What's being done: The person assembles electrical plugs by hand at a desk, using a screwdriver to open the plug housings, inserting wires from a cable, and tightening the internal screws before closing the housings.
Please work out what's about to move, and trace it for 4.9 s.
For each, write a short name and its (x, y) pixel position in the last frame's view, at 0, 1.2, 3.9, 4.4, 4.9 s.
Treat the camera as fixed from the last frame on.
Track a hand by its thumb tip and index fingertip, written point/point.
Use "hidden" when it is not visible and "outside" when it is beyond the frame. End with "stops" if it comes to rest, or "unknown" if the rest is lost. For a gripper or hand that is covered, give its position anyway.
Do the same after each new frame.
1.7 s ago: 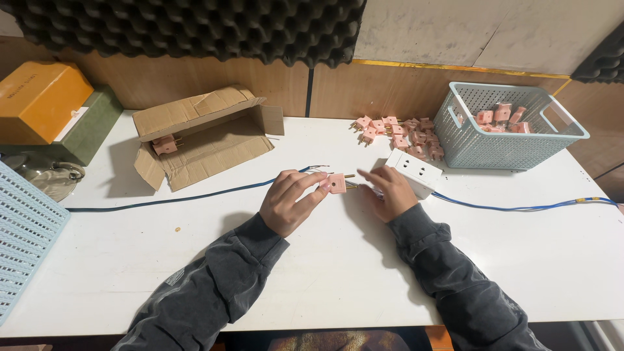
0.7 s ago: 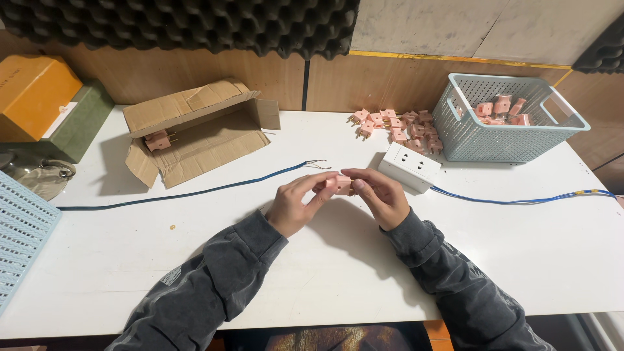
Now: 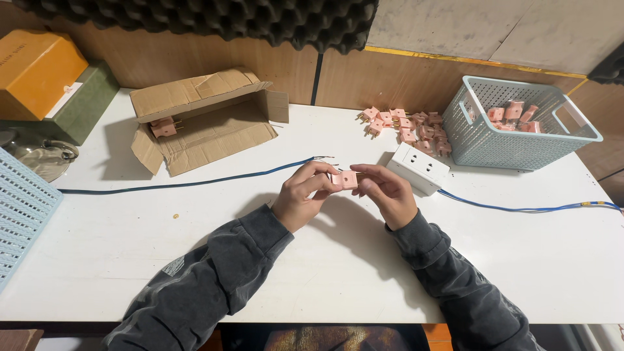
pink two-pin plug: (345, 180) (175, 134) (217, 103) stops
left hand: (337, 188)/(337, 190) (293, 159)/(276, 150) (304, 129)/(302, 120) (303, 146)/(304, 136) (309, 152)/(309, 143)
right hand: (361, 182)/(356, 165) (182, 140)/(184, 131) unknown

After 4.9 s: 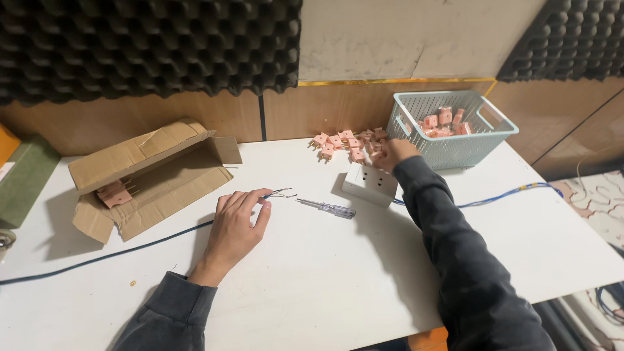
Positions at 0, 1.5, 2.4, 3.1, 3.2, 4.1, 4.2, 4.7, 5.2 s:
pink plug body with brass pins: (379, 155) (301, 205) (314, 233) (318, 238) stops
clear-handled tester screwdriver: (330, 208) (372, 170) (346, 198) (334, 213) (334, 213) (330, 217) stops
left hand: (270, 205)/(271, 194) (299, 208)/(304, 190) (314, 228)/(312, 221) (325, 250)/(319, 230) stops
right hand: (373, 158)/(384, 159) (357, 174)/(360, 166) (346, 196)/(349, 175) (333, 216)/(331, 194) (332, 216)/(330, 195) (321, 224)/(325, 201) (320, 225)/(323, 202) (321, 221)/(315, 201) (328, 213)/(317, 194)

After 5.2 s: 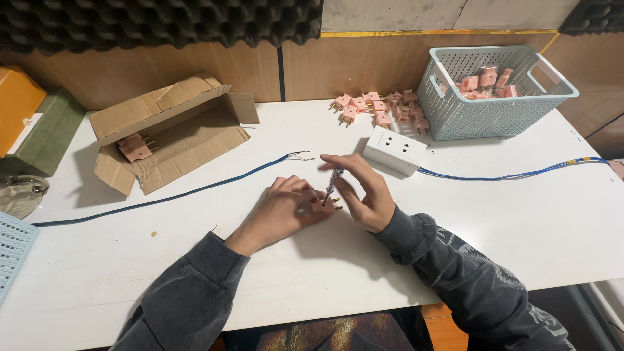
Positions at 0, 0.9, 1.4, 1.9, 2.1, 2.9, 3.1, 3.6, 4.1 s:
pink plug body with brass pins: (324, 205) (323, 204) (323, 205) (322, 206) (323, 207) (316, 192) (312, 186) (283, 158) (275, 153)
clear-handled tester screwdriver: (333, 181) (334, 181) (336, 182) (335, 182) (334, 184) (340, 168) (340, 169) (344, 197) (330, 179)
small dark screw: hidden hidden hidden hidden hidden hidden hidden (309, 196) (304, 184)
left hand: (331, 216)/(324, 201) (330, 217)/(323, 200) (330, 216)/(325, 197) (329, 217)/(323, 199) (328, 218)/(321, 200) (307, 197)/(320, 190) (306, 193)/(312, 188) (292, 165)/(282, 162) (276, 153)/(272, 150)
right hand: (334, 179)/(324, 157) (336, 178)/(330, 155) (336, 179)/(329, 156) (334, 184)/(327, 157) (334, 186)/(327, 161) (352, 171)/(349, 153) (354, 175)/(351, 164) (359, 189)/(351, 182) (345, 180)/(341, 170)

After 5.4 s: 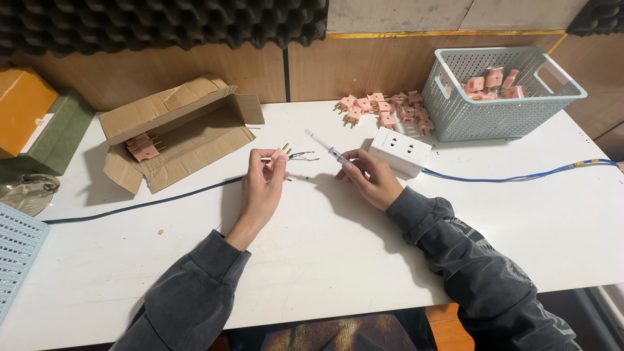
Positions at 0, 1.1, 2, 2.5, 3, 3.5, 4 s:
pink plug body with brass pins: (278, 157) (311, 179) (316, 186) (317, 190) stops
pink plug cover half: hidden hidden (321, 183) (340, 171) (300, 160) (294, 160) (317, 192)
clear-handled tester screwdriver: (333, 153) (354, 139) (345, 184) (367, 165) (359, 179) (336, 178) (358, 158)
left hand: (281, 159)/(276, 157) (317, 191)/(307, 164) (317, 197)/(318, 174) (322, 201)/(315, 171) (308, 171)/(297, 149) (307, 170)/(294, 148) (324, 201)/(320, 176)
right hand: (343, 163)/(339, 160) (356, 147)/(361, 133) (326, 183)/(333, 184) (347, 164)/(345, 175) (355, 149)/(339, 150) (340, 164)/(333, 164) (366, 142)/(359, 143)

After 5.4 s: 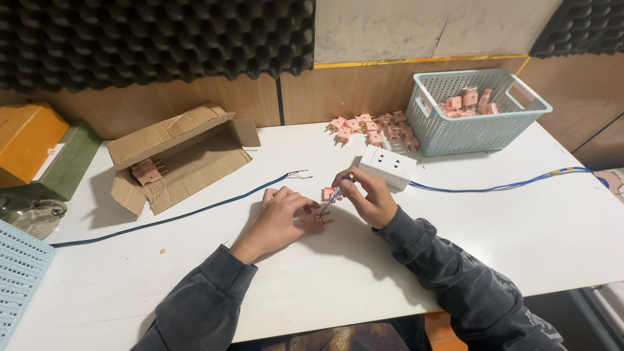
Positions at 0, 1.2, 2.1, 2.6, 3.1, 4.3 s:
left hand: (324, 224)/(318, 208) (327, 226)/(320, 214) (327, 225)/(316, 222) (326, 224)/(316, 220) stops
right hand: (341, 180)/(334, 184) (335, 185)/(329, 186) (327, 187)/(319, 170) (326, 188)/(324, 170) (324, 191)/(314, 175) (328, 188)/(323, 169)

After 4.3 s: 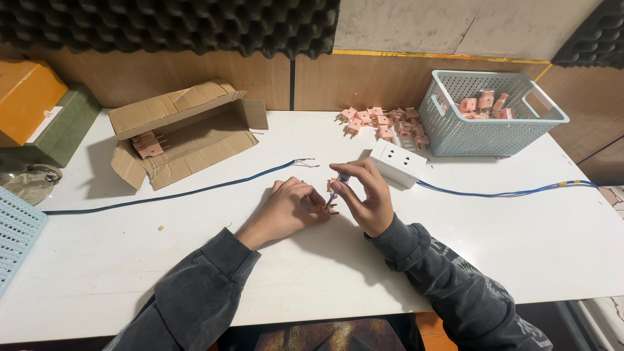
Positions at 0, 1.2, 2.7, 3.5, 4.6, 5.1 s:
right hand: (339, 181)/(335, 160) (340, 182)/(337, 156) (342, 176)/(346, 158) (338, 179)/(343, 162) (346, 178)/(345, 152) (340, 181)/(337, 157)

